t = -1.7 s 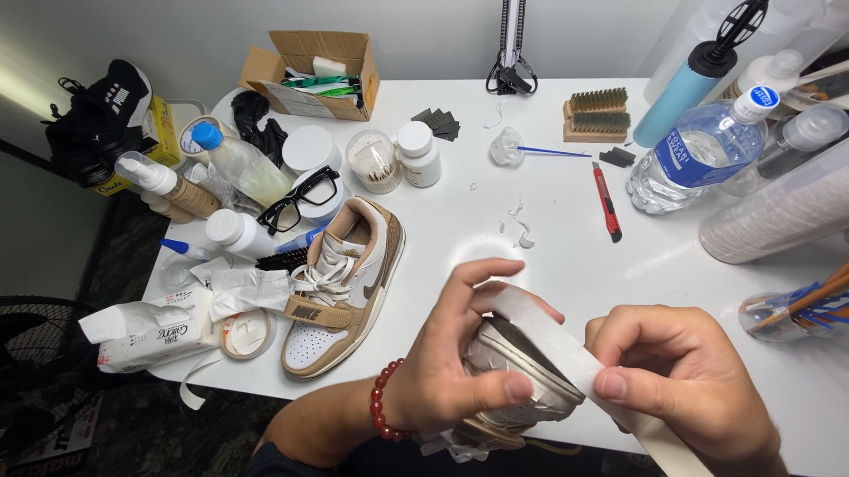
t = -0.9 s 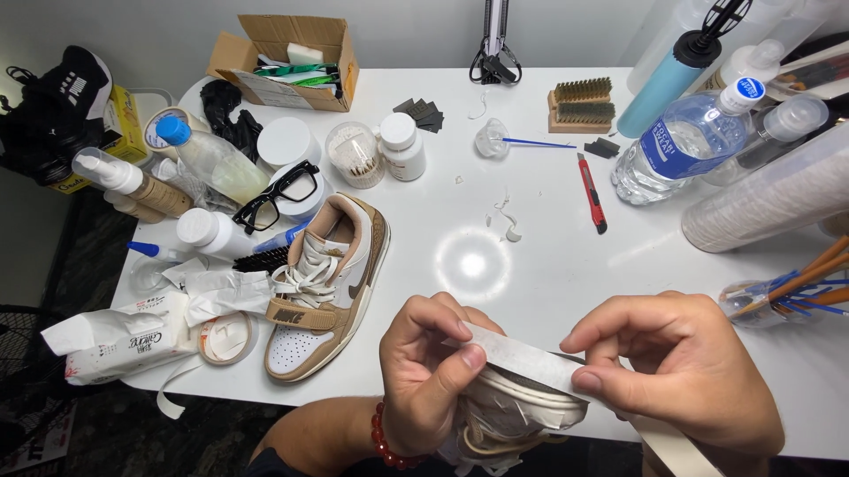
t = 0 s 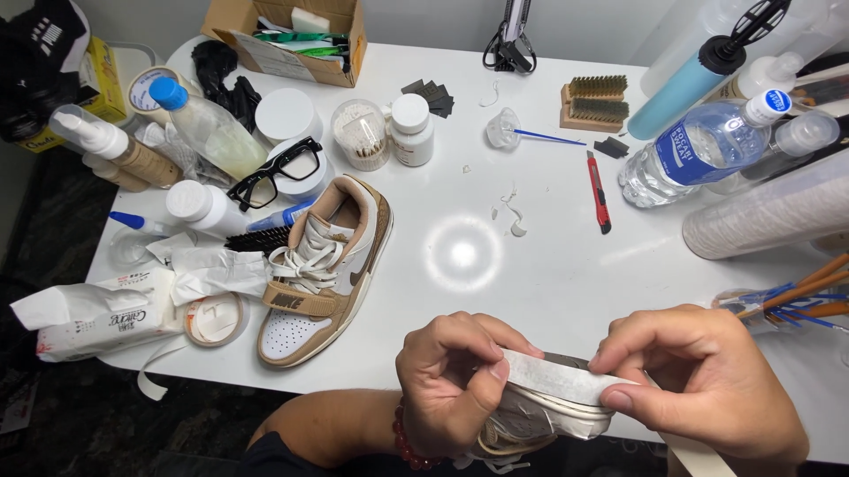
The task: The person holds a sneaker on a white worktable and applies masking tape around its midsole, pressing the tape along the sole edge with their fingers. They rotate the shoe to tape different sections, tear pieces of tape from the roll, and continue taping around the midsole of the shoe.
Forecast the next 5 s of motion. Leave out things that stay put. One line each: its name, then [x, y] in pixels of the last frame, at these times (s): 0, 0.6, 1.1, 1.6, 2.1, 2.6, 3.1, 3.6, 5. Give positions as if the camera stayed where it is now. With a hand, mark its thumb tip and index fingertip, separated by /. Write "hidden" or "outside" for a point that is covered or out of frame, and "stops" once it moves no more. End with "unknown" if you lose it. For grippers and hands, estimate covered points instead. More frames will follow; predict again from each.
tan and white sneaker with taped sole: [533, 417] [523, 407] [521, 402] [524, 399] [528, 406] [520, 399] [500, 386] [498, 416] [524, 412]
roll of masking tape with pulled-out strip: [700, 462] [705, 458] [708, 455] [717, 440] [722, 462] [707, 448] [676, 416] [659, 450] [699, 463]
left hand: [496, 362]/[494, 351] [488, 354]/[486, 338] [499, 347]/[482, 310] [498, 342]/[487, 303] [495, 352]/[477, 311] [492, 336]/[479, 310] [472, 320]/[468, 298] [473, 364]/[474, 333] [505, 361]/[496, 345]
right hand: [612, 398]/[606, 374] [627, 396]/[633, 382] [643, 394]/[662, 385] [628, 372]/[650, 366] [617, 395]/[650, 384] [603, 375]/[630, 367] [579, 342]/[602, 344] [601, 423]/[639, 416] [638, 395]/[643, 380]

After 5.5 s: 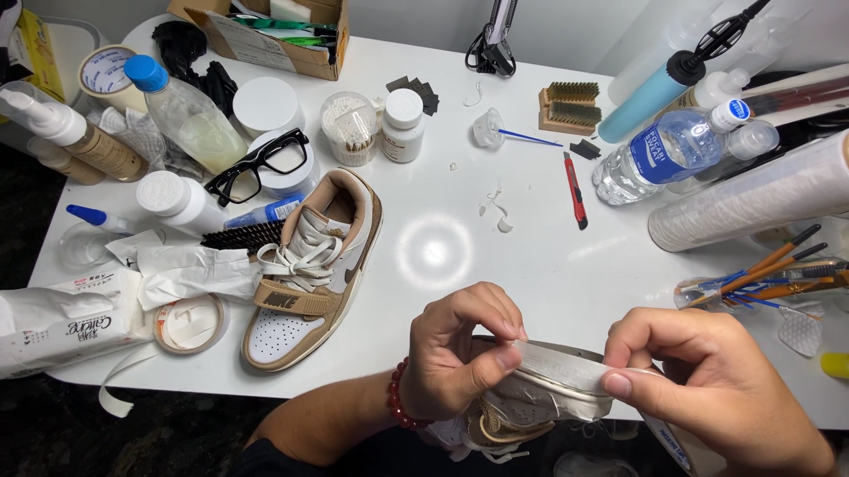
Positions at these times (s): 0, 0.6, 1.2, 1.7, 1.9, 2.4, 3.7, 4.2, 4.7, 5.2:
tan and white sneaker with taped sole: [531, 403] [534, 404] [537, 404] [539, 408] [539, 409] [530, 406] [509, 397] [527, 396] [535, 404] [528, 392]
roll of masking tape with pulled-out strip: [683, 448] [666, 450] [667, 456] [650, 458] [653, 455] [655, 451] [643, 438] [642, 439] [656, 456] [637, 451]
left hand: [511, 352]/[508, 334] [514, 356]/[508, 335] [515, 356]/[510, 335] [520, 362]/[508, 335] [530, 365]/[515, 332] [519, 360]/[500, 320] [508, 357]/[506, 326] [537, 362]/[549, 334] [539, 376]/[551, 362] [524, 386]/[590, 320]
right hand: [616, 387]/[624, 374] [618, 392]/[627, 379] [610, 398]/[626, 391] [612, 410]/[631, 394] [609, 404]/[641, 385] [614, 408]/[639, 391] [621, 400]/[651, 378] [616, 388]/[644, 369] [626, 411]/[651, 407] [632, 414]/[659, 403]

